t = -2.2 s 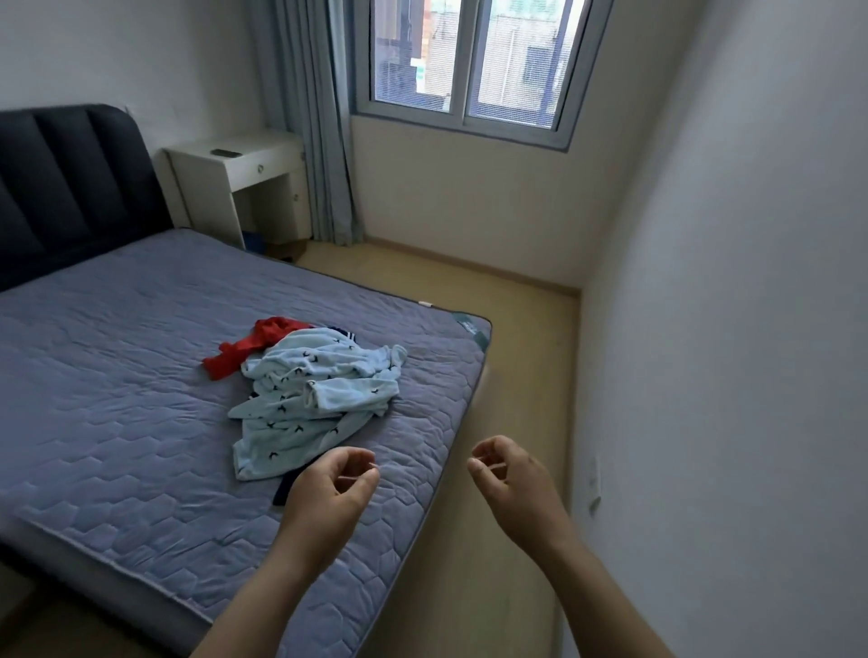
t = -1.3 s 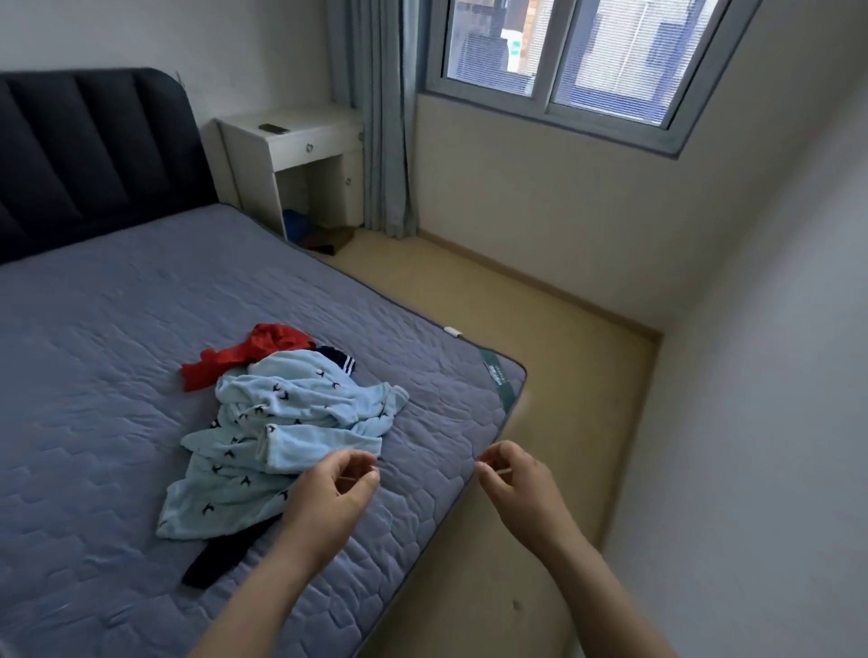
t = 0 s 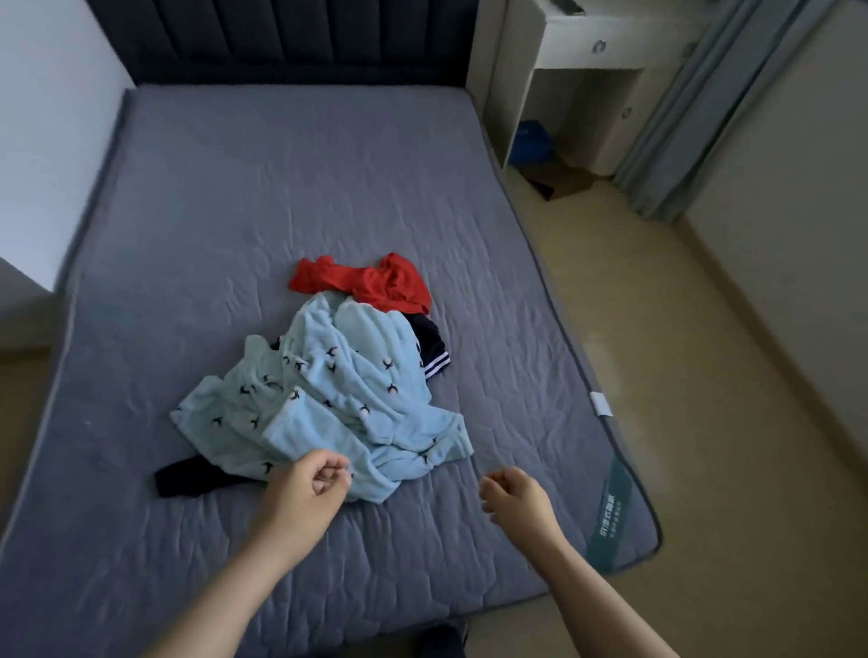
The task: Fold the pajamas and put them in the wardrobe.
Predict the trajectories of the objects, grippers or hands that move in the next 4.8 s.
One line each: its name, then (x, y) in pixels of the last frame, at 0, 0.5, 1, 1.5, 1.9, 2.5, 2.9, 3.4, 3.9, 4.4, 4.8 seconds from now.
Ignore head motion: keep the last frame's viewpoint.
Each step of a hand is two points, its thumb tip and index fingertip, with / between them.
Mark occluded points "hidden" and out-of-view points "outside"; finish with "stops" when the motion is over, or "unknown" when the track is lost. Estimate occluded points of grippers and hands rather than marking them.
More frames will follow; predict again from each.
light blue fleece pajama top: (315, 410) (315, 410) (319, 411) (320, 407) (345, 416) (381, 359) (386, 283) (425, 264) (431, 222) (460, 228) (454, 263)
left hand: (348, 475)/(351, 473) (378, 447)/(377, 436) (392, 433)/(402, 416) (398, 419)/(398, 411) (387, 370)/(370, 378) (315, 213)/(278, 233) outside/(239, 51) outside/(369, 89) outside outside outside
right hand: (485, 481)/(482, 490) (459, 470)/(458, 480) (423, 464)/(422, 473) (421, 466)/(418, 474) (441, 447)/(436, 445) (468, 273)/(482, 297) outside/(572, 36) outside outside outside outside

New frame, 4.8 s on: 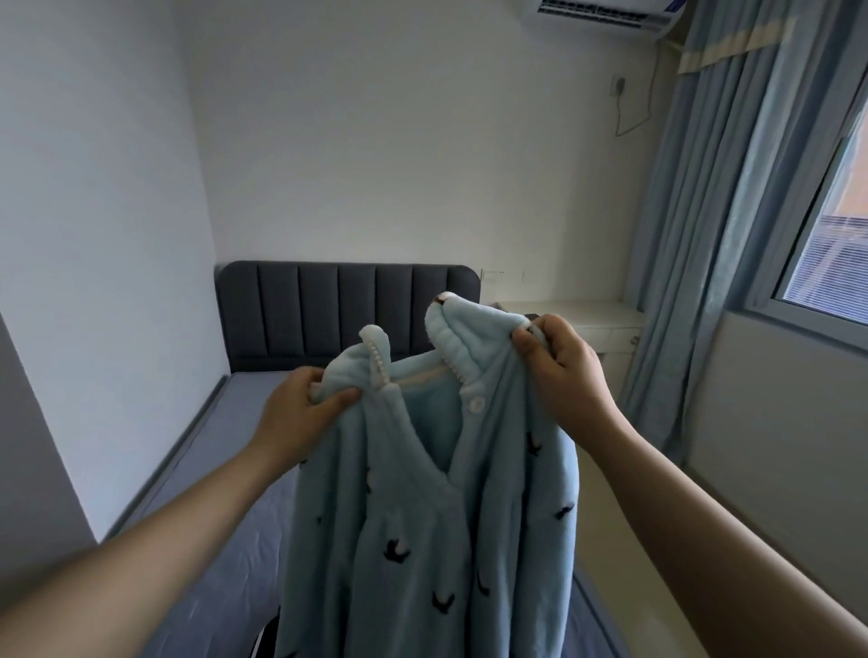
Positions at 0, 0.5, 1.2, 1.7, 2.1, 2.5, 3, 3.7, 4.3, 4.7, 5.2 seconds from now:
light blue fleece pajama top: (434, 516) (460, 541) outside outside (430, 625) outside outside outside outside outside outside
left hand: (362, 388)/(338, 390) (353, 388)/(354, 392) (180, 422)/(157, 435) (298, 475)/(295, 469) (369, 503)/(370, 488) (402, 619)/(400, 612) outside (388, 630)/(373, 611) (402, 623)/(384, 618) (486, 609)/(476, 612) (527, 644)/(514, 633)
right hand: (518, 332)/(532, 352) (546, 367)/(560, 384) (517, 401)/(540, 422) (502, 465)/(516, 480) (487, 495)/(483, 487) (493, 594)/(490, 587) outside (466, 621)/(476, 597) (469, 634)/(475, 645) (550, 619)/(554, 628) (593, 654)/(605, 639)

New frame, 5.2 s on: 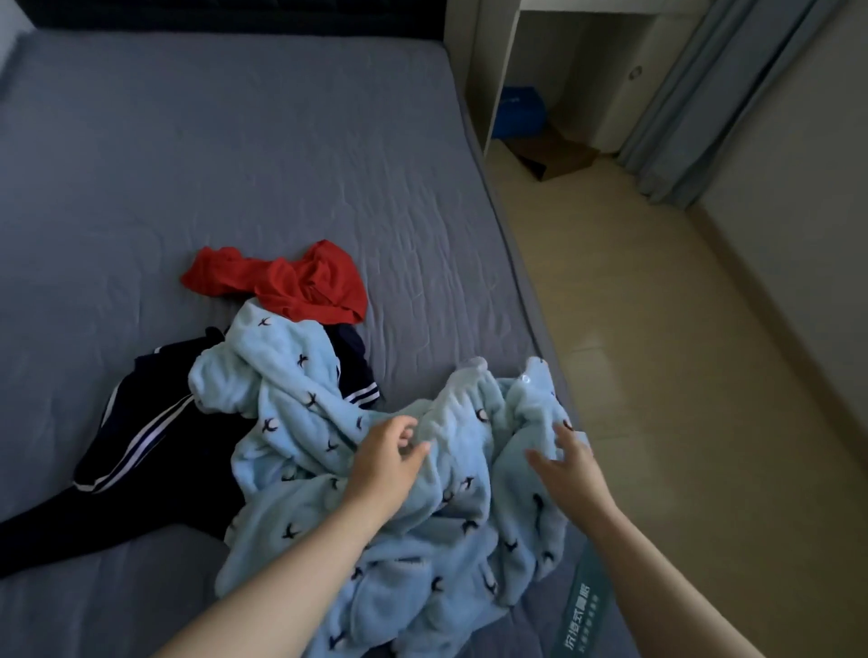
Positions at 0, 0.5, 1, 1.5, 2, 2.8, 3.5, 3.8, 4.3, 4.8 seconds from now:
light blue fleece pajama top: (448, 522) (449, 484) (449, 484) (449, 484) (449, 484) (449, 484) (449, 484) (449, 484) (462, 501) (435, 524)
light blue fleece pajama pants: (285, 387) (285, 387) (285, 387) (247, 405) (73, 443) (122, 457) stops
navy garment with white stripes: (163, 441) (163, 441) (163, 441) (148, 433) (122, 404) (111, 397) stops
left hand: (428, 439)/(415, 420) (272, 472)/(267, 463) (271, 455)/(232, 427) (166, 450)/(144, 465) outside (41, 477)/(33, 461) (381, 466)/(374, 449) (432, 432)/(425, 414) (450, 419)/(439, 421) (394, 445)/(375, 442)
right hand: (525, 447)/(548, 423) (348, 453)/(360, 432) (282, 424)/(331, 387) (197, 411)/(227, 398) outside (159, 447)/(180, 431) (452, 475)/(459, 467) (530, 442)/(525, 451) (506, 436)/(523, 443) (526, 448)/(526, 464)

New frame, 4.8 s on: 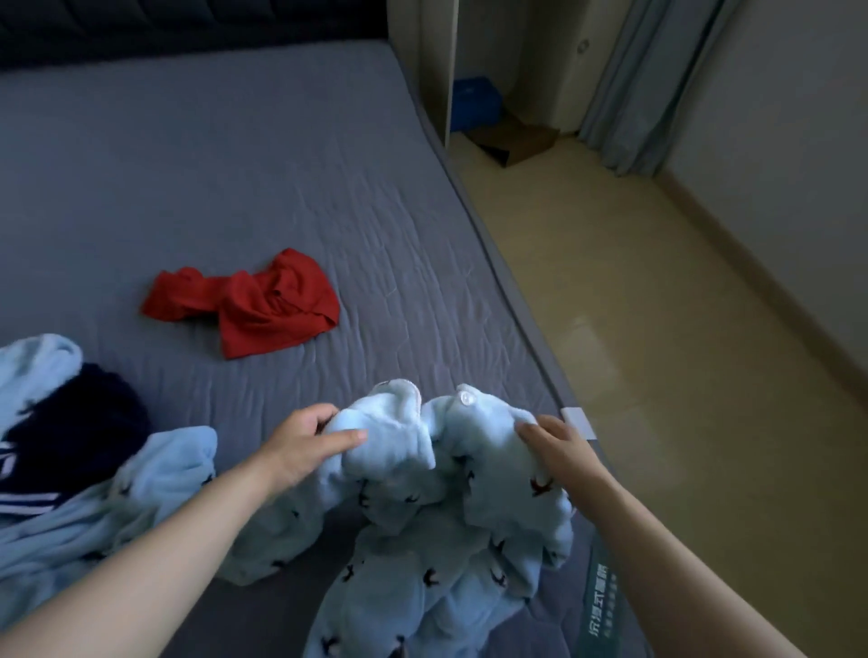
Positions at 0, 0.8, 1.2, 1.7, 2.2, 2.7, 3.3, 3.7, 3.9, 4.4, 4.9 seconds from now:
light blue fleece pajama top: (434, 522) outside hidden hidden (388, 582) (410, 461) (410, 461) (410, 461) (413, 462) (405, 473) (398, 478)

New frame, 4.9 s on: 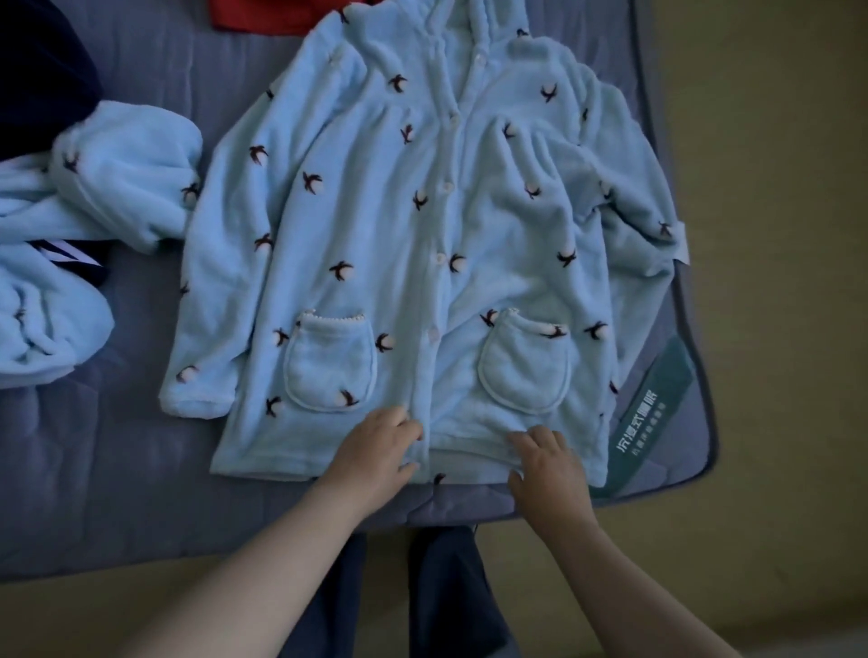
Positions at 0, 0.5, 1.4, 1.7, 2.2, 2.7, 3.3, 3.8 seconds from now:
light blue fleece pajama top: (434, 258) (430, 259) (435, 261) (435, 261) (495, 235) (486, 232) (553, 203) (562, 193)
left hand: (421, 454)/(420, 431) (422, 475)/(434, 466) (505, 357)/(500, 361) (570, 289)/(563, 294) (654, 244)/(622, 235) (702, 205)/(648, 229) (655, 204)/(638, 190) (632, 242)/(612, 229)
right hand: (519, 460)/(509, 431) (540, 479)/(534, 475) (657, 378)/(649, 377) (668, 302)/(671, 300) (746, 262)/(753, 261) (748, 260)/(736, 300) (835, 203)/(821, 219) (867, 159)/outside

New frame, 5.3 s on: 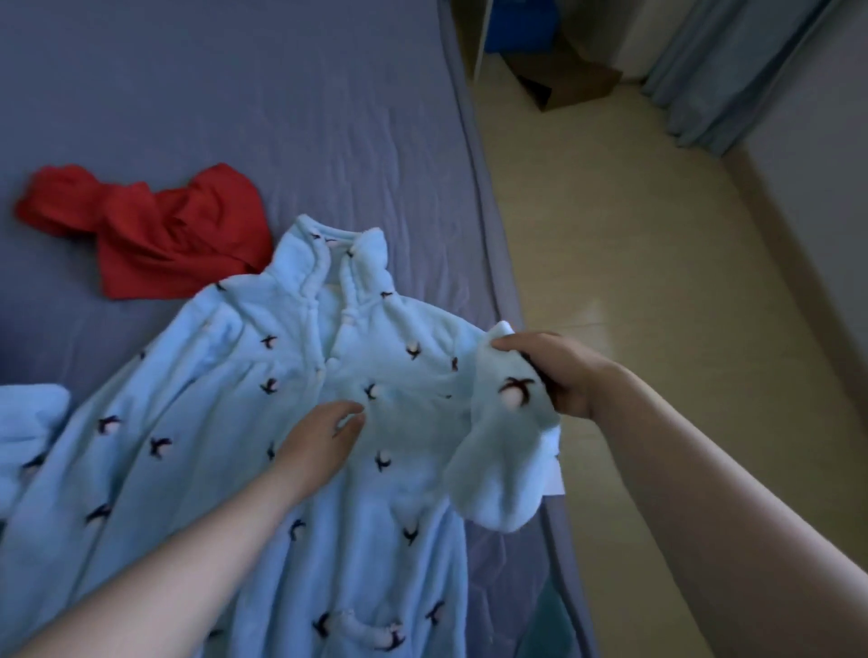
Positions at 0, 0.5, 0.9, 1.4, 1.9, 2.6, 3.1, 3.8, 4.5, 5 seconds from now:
light blue fleece pajama top: (305, 468) (263, 482) (286, 479) (284, 478) (280, 470) (272, 475) (277, 466) (268, 478) (235, 471) (157, 458)
left hand: (359, 414)/(363, 412) (291, 476)/(277, 442) (317, 420)/(306, 413) (225, 361)/(217, 384) (219, 371)/(186, 375) (206, 369)/(197, 398) (171, 364)/(168, 361) (67, 460)/(51, 483) (3, 506)/outside outside
right hand: (491, 344)/(487, 358) (422, 427)/(425, 413) (422, 448)/(422, 428) (369, 449)/(376, 427) (343, 449)/(351, 422) (318, 454)/(328, 430) (317, 434)/(329, 413) (188, 450)/(195, 428) (134, 444)/(155, 416) (86, 394)/(104, 352)

